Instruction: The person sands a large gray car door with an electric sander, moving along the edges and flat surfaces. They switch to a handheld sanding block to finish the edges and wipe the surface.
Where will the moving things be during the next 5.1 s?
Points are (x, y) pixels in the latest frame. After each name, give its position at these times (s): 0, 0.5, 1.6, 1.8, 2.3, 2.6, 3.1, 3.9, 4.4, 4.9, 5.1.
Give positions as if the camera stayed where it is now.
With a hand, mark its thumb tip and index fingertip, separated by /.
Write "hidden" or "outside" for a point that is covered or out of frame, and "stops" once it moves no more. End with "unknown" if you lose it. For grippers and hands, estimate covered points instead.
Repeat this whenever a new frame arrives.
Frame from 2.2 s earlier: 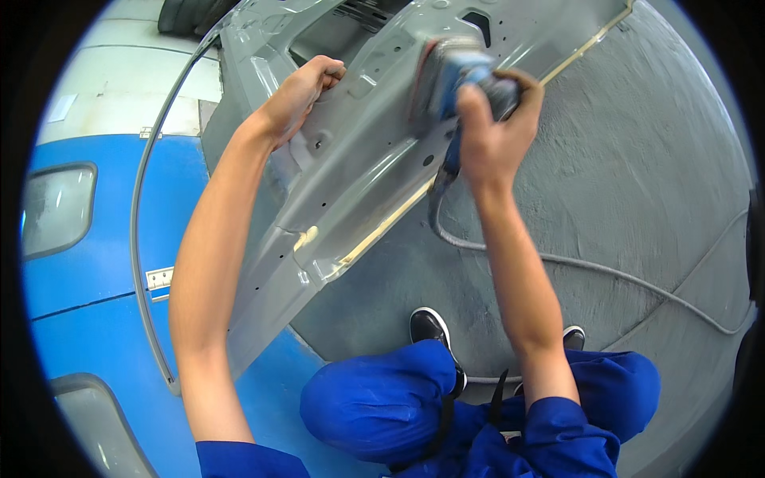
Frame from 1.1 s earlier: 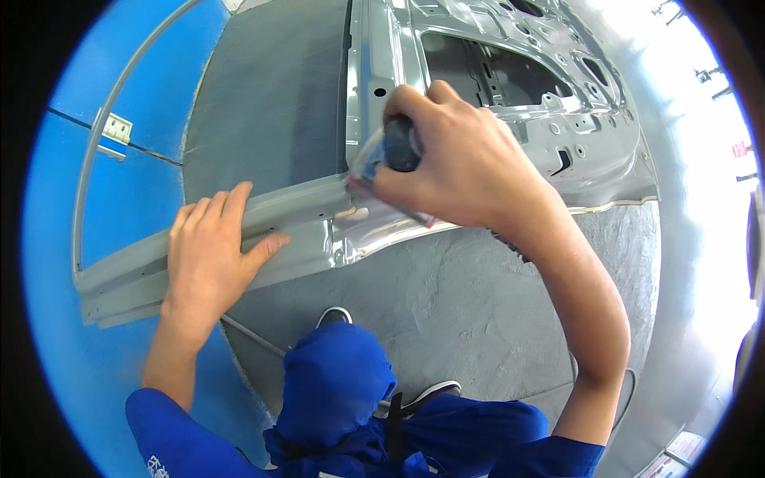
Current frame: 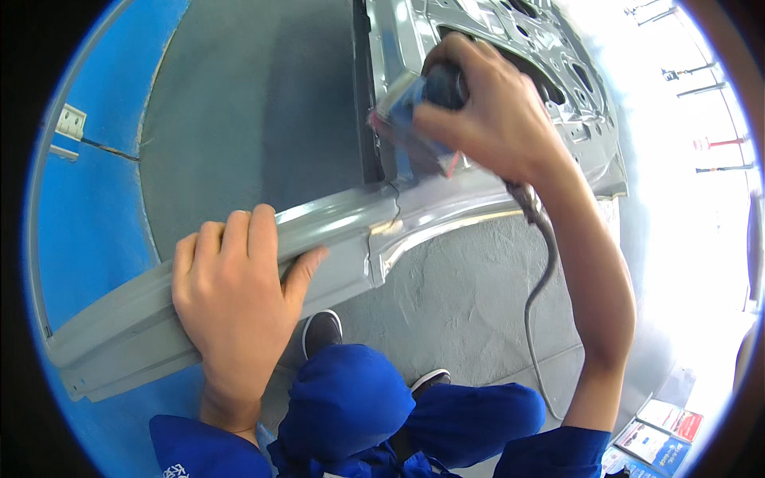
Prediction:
right hand: (433, 111)/(449, 61) (391, 126)/(406, 67) (469, 115)/(477, 71) (465, 107)/(488, 64) (474, 115)/(498, 79) (471, 108)/(496, 70) (469, 115)/(490, 75) (477, 102)/(506, 75) (526, 117)/(548, 98) (540, 138)/(558, 116) (492, 144)/(503, 117)

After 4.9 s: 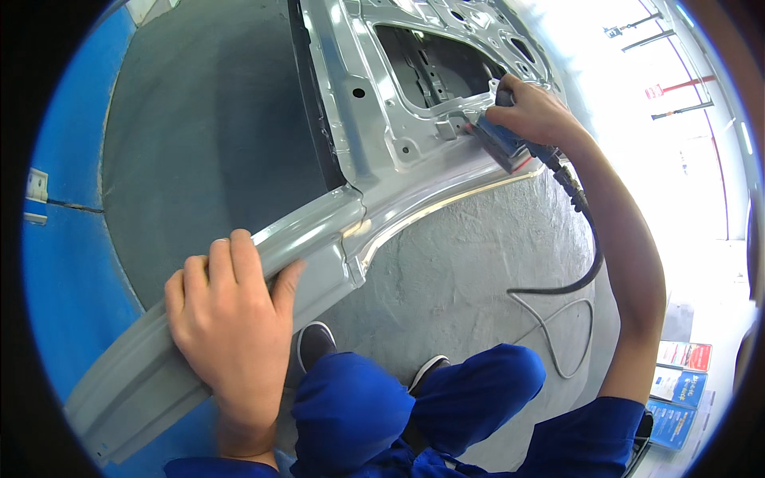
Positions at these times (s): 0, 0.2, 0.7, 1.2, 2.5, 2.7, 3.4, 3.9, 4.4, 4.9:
left hand: (293, 268)/(241, 242) (284, 275)/(236, 250) (291, 286)/(248, 241) (296, 287)/(252, 244) (282, 284)/(249, 250) (271, 286)/(238, 252) (280, 282)/(239, 254) (291, 275)/(249, 248) stops
right hand: (483, 119)/(498, 94) (436, 134)/(443, 106) (467, 122)/(478, 99) (478, 121)/(489, 94) (490, 124)/(478, 91) (492, 126)/(478, 94) (486, 140)/(465, 113) (462, 126)/(445, 96) (447, 120)/(433, 87) (451, 111)/(433, 76)

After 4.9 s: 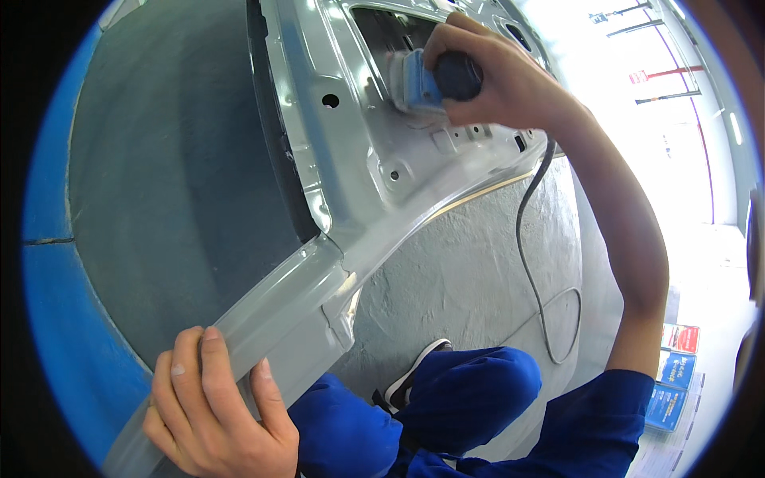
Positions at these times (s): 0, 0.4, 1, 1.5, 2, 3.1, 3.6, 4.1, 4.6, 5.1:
left hand: (268, 354)/(216, 325) (269, 351)/(212, 326) (262, 357)/(200, 332) (266, 351)/(204, 324) (270, 355)/(206, 328) (272, 360)/(207, 335) (269, 362)/(205, 333) (255, 362)/(194, 339) (261, 334)/(194, 311) (246, 343)/(178, 325)
right hand: (454, 109)/(433, 64) (465, 86)/(456, 46) (471, 61)/(475, 36) (480, 84)/(483, 49) (492, 110)/(487, 69) (491, 59)/(498, 47) (492, 47)/(508, 38) (513, 45)/(522, 35) (498, 44)/(520, 37) (506, 69)/(513, 54)

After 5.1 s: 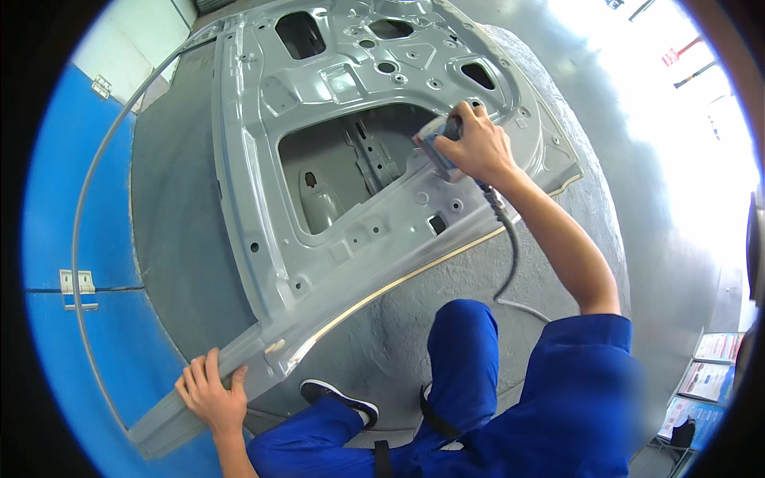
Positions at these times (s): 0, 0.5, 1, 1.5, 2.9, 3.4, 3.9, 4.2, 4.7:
left hand: (244, 367)/(212, 354) (249, 364)/(215, 351) (247, 359)/(215, 346) (247, 360)/(214, 347) (247, 354)/(218, 341) (149, 416)/(143, 440) (125, 445)/(122, 410) (123, 426)/(117, 399) (134, 423)/(127, 391)
right hand: (437, 141)/(455, 114) (455, 131)/(479, 112) (440, 122)/(465, 101) (462, 129)/(476, 104) (285, 292)/(285, 241) (283, 352)/(265, 316) (202, 405)/(178, 362) (270, 337)/(251, 299) (173, 411)/(153, 384)

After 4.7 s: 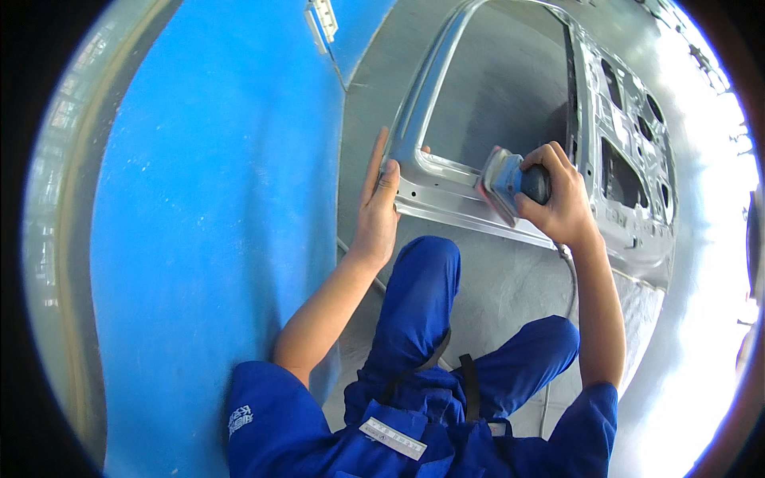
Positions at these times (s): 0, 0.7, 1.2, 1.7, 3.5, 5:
left hand: (390, 157)/(386, 129) (349, 184)/(386, 181) (357, 168)/(387, 155) (355, 165)/(383, 153) (361, 173)/(395, 151) (363, 169)/(366, 141)
right hand: (523, 196)/(528, 165) (478, 187)/(506, 153) (405, 176)/(438, 129) (587, 209)/(604, 208) (474, 231)/(464, 220) (525, 242)/(523, 236)

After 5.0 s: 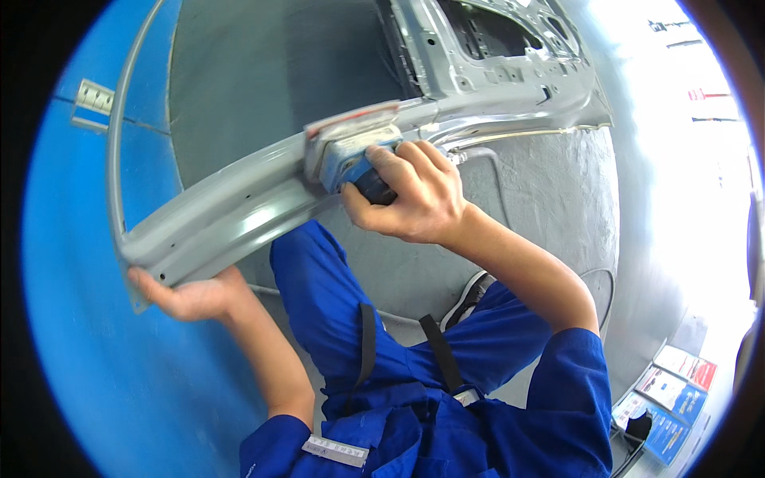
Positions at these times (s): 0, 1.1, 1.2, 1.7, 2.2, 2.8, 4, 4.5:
left hand: (129, 280)/(130, 234) (124, 288)/(121, 243) (124, 287)/(121, 244) (123, 285)/(120, 243) (123, 286)/(120, 243) (131, 295)/(128, 239) (140, 285)/(158, 218) (133, 291)/(149, 220)
right hand: (373, 188)/(356, 190) (447, 157)/(441, 150) (459, 155)/(454, 146) (475, 152)/(476, 139) (450, 160)/(445, 150) (427, 203)/(408, 168) (254, 282)/(224, 236) (309, 245)/(286, 202)

